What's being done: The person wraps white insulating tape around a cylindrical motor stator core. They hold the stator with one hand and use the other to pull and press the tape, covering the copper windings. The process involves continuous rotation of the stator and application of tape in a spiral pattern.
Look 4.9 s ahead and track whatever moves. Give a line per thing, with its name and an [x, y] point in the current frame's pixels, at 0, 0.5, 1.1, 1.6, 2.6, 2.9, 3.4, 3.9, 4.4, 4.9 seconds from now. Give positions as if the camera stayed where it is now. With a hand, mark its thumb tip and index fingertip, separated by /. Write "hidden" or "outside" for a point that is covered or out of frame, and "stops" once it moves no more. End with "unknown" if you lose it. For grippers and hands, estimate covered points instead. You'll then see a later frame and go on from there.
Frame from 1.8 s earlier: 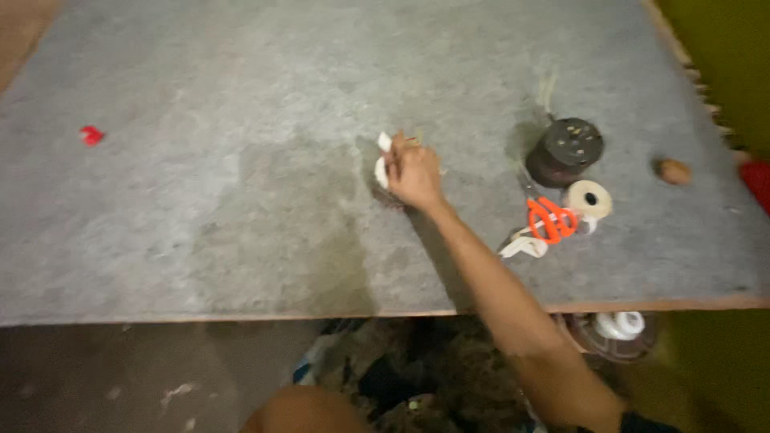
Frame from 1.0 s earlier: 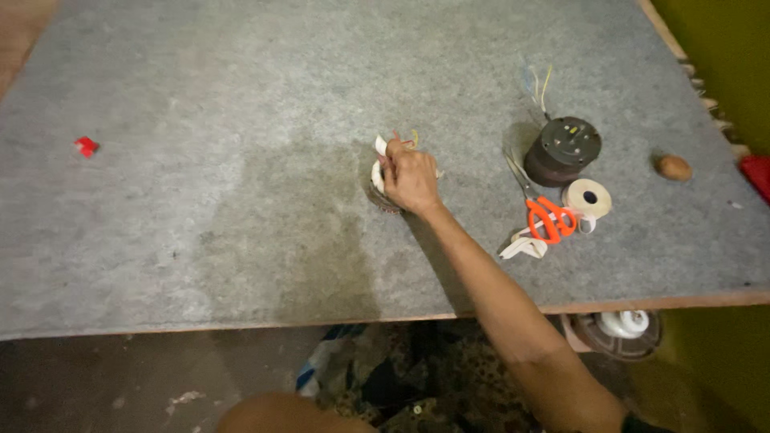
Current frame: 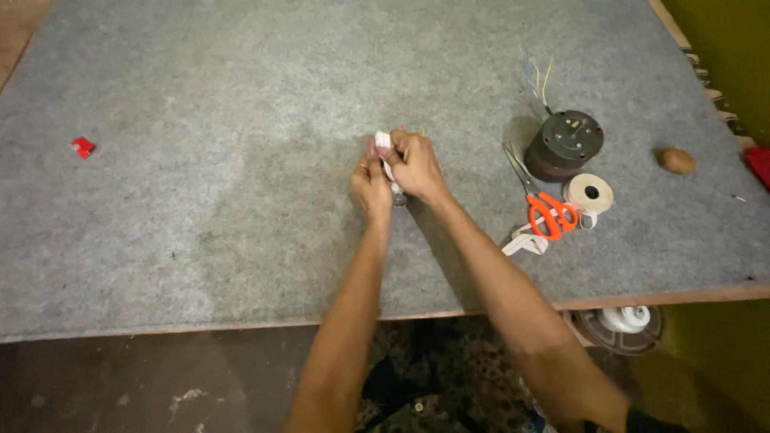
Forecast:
strip of white insulating tape: [384, 142] [391, 142] [394, 138] [395, 137] [392, 144] [395, 144] [395, 138] [403, 129] [418, 126] [417, 172]
left hand: [374, 151]/[383, 155] [384, 152]/[391, 155] [386, 153]/[393, 156] [385, 152]/[393, 152] [404, 179]/[394, 171] [403, 178]/[394, 170] [405, 168]/[399, 166] [399, 169]/[396, 164] [398, 159]/[393, 160] [390, 156]/[388, 157]
right hand: [381, 148]/[398, 156] [391, 142]/[405, 154] [394, 137]/[399, 148] [395, 133]/[395, 143] [393, 150]/[392, 152] [394, 147]/[395, 152] [392, 117]/[389, 119] [403, 96]/[400, 91] [412, 134]/[417, 89] [457, 189]/[459, 196]

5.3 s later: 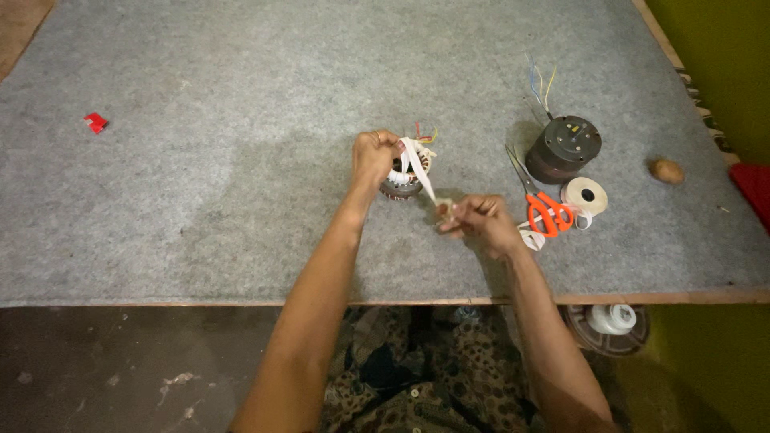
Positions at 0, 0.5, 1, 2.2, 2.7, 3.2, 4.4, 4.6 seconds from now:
strip of white insulating tape: [422, 176] [429, 168] [423, 159] [427, 160] [431, 164] [428, 157] [425, 157] [423, 151]
right hand: [457, 207]/[451, 214] [475, 183]/[486, 188] [436, 175]/[436, 178] [449, 187]/[449, 185] [452, 187]/[455, 183] [432, 220]/[426, 210] [432, 213]/[439, 211] [447, 209]/[435, 201]

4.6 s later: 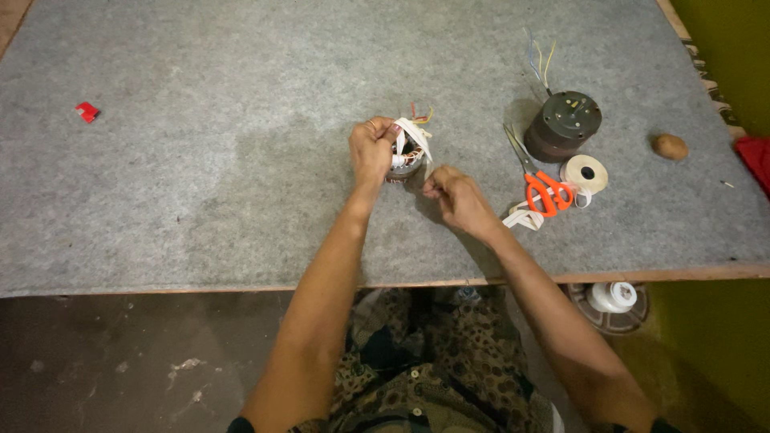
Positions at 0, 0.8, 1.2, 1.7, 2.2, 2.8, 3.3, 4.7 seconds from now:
right hand: [445, 197]/[432, 189] [430, 190]/[424, 187] [419, 193]/[413, 185] [422, 199]/[410, 175] [402, 188]/[417, 184] [409, 176]/[416, 184] [409, 171]/[413, 178] [403, 178]/[414, 172]

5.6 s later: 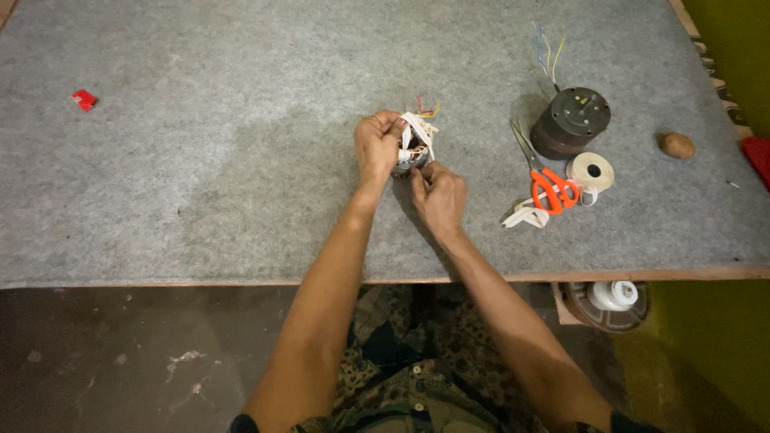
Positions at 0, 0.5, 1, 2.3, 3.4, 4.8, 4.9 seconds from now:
strip of white insulating tape: [420, 130] [421, 129] [420, 130] [418, 134] [419, 182] stops
left hand: [403, 119]/[406, 119] [403, 117]/[406, 117] [404, 117]/[406, 117] [406, 131]/[410, 128] [412, 176]/[416, 163] [419, 181]/[422, 174] [420, 180]/[421, 173]
right hand: [416, 170]/[423, 178] [415, 170]/[419, 171] [415, 171]/[416, 169] [411, 167]/[419, 166] [412, 146]/[405, 144] [409, 147]/[396, 146] [407, 146]/[396, 148]

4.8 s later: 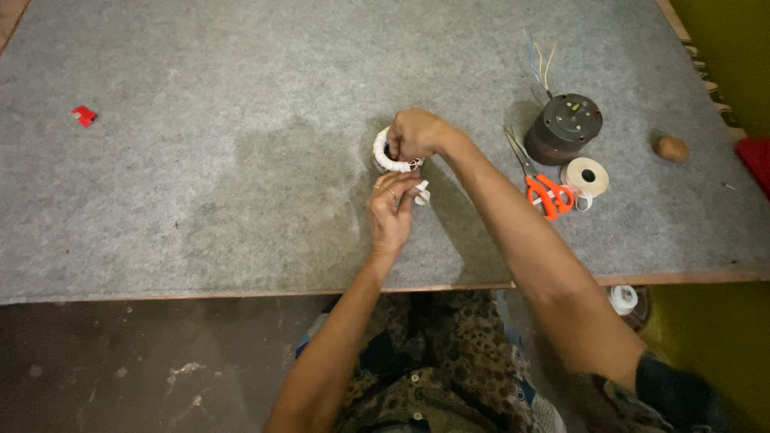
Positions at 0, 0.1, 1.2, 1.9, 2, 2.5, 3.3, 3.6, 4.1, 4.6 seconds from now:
strip of white insulating tape: [421, 191] [421, 191] [420, 192] [416, 196] [416, 199] [422, 188] [409, 174] [412, 125] [428, 94] [408, 152]
left hand: [418, 187]/[420, 180] [418, 186]/[419, 179] [411, 186]/[414, 182] [409, 172]/[404, 174] [411, 173]/[406, 175] [417, 174]/[414, 175] [415, 180]/[413, 178] stops
right hand: [407, 154]/[395, 154] [405, 153]/[395, 155] [398, 150]/[395, 142] [405, 155]/[399, 153] [402, 154]/[399, 153] [405, 150]/[400, 141] [401, 127]/[405, 121] [425, 77]/[431, 73] [457, 19]/[476, 12] [405, 148]/[424, 143]

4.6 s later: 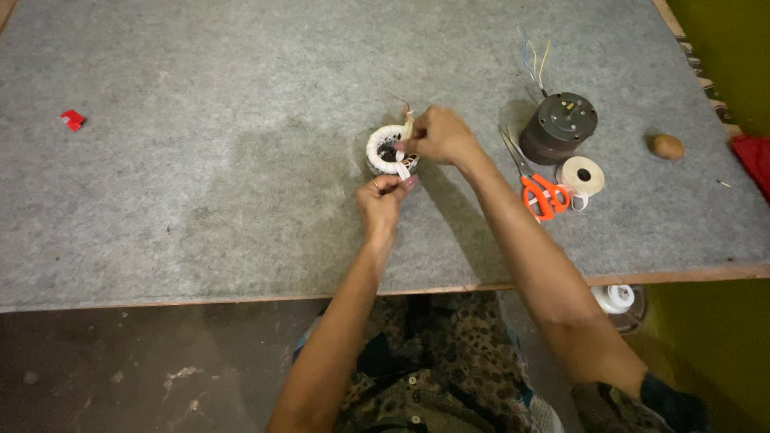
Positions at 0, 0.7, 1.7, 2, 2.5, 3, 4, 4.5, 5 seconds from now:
strip of white insulating tape: [402, 153] [401, 160] [402, 168] [399, 159] [398, 151] [400, 146] [401, 142] [404, 143] [397, 137]
left hand: [407, 182]/[407, 180] [410, 181]/[407, 181] [404, 184]/[403, 182] [406, 183]/[406, 181] [404, 177]/[400, 172] [405, 187]/[400, 175] [395, 172]/[397, 160] [407, 152]/[397, 127] [402, 131]/[403, 127]
right hand: [399, 149]/[418, 144] [393, 148]/[412, 146] [402, 159]/[395, 148] [398, 146]/[396, 141] [398, 137]/[400, 125] [400, 133]/[401, 119] [413, 121]/[408, 116] [410, 131]/[412, 121] [408, 104]/[418, 90]

